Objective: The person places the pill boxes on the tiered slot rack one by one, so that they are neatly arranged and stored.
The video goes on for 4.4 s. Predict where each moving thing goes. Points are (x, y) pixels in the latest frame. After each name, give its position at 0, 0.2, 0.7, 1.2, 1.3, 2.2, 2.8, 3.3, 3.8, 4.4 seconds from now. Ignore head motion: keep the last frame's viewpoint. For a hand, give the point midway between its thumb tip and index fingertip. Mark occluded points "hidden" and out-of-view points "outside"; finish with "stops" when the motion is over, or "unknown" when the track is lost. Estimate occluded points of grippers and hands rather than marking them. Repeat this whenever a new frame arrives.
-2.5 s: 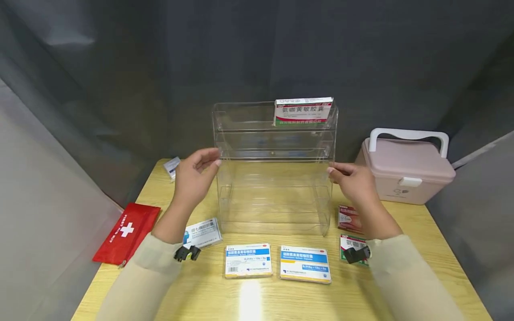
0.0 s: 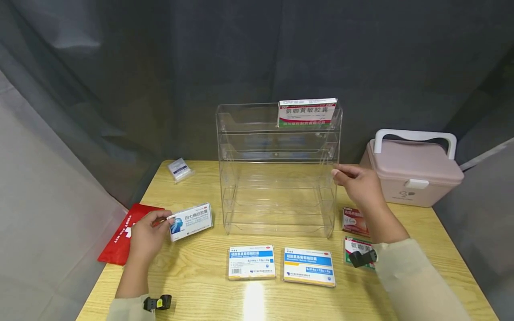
white pill box with blue head picture: (190, 222) (184, 198) (196, 117) (236, 91) (240, 92) (247, 112) stops
left hand: (182, 215) (172, 196) (179, 119) (219, 85) (225, 85) (236, 102) (238, 107) (237, 108) (229, 119) (234, 158)

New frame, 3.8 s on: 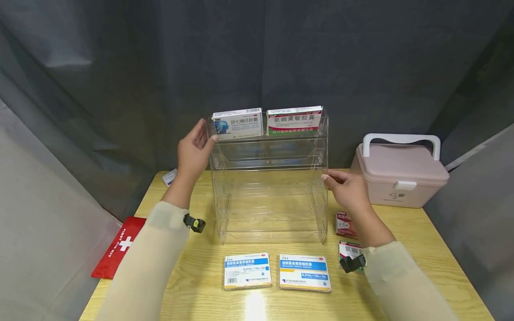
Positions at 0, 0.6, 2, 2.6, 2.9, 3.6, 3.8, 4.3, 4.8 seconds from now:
red and orange pill box: (347, 226) (347, 226) (347, 226) (354, 225) (357, 224) (357, 202) (327, 183) (270, 141) (239, 151)
left hand: (220, 129) (226, 167) stops
right hand: (329, 172) (329, 171) (350, 190) (368, 222) (369, 222) (377, 190) (350, 172) (296, 135) (264, 143)

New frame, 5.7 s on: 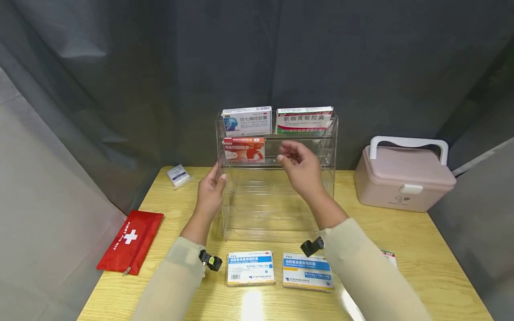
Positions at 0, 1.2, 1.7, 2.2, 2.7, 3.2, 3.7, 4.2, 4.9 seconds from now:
white pill box with red and green stripes: (390, 259) (370, 261) (377, 260) (379, 202) (311, 132) (297, 139) (295, 150) stops
right hand: (287, 151) (389, 258) (395, 257) (407, 203) (343, 132) (325, 134) (323, 143) (322, 142) (324, 240)

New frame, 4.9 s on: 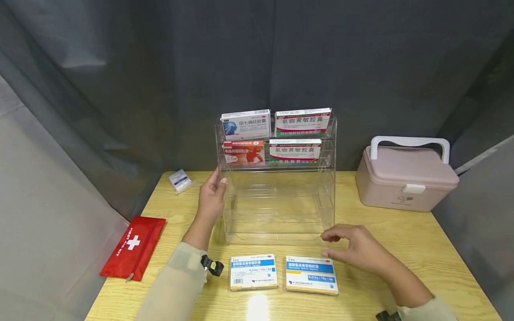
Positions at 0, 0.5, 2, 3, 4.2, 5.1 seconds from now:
white, blue and yellow pill box: (312, 275) (311, 275) (309, 248) (256, 174) (248, 178) (248, 178)
right hand: (327, 242) (332, 268) (335, 236) (279, 169) (284, 189) (280, 271)

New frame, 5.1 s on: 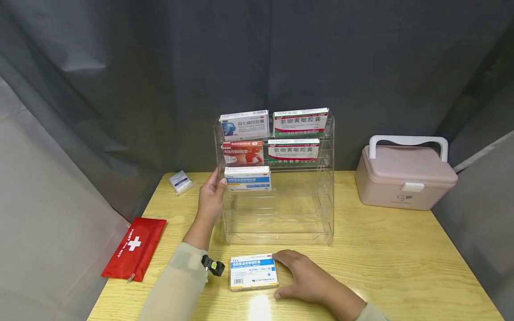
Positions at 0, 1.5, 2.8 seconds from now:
white and blue pill box with barcode: (254, 272) (274, 279) (301, 168)
right hand: (280, 270) (293, 278) (330, 163)

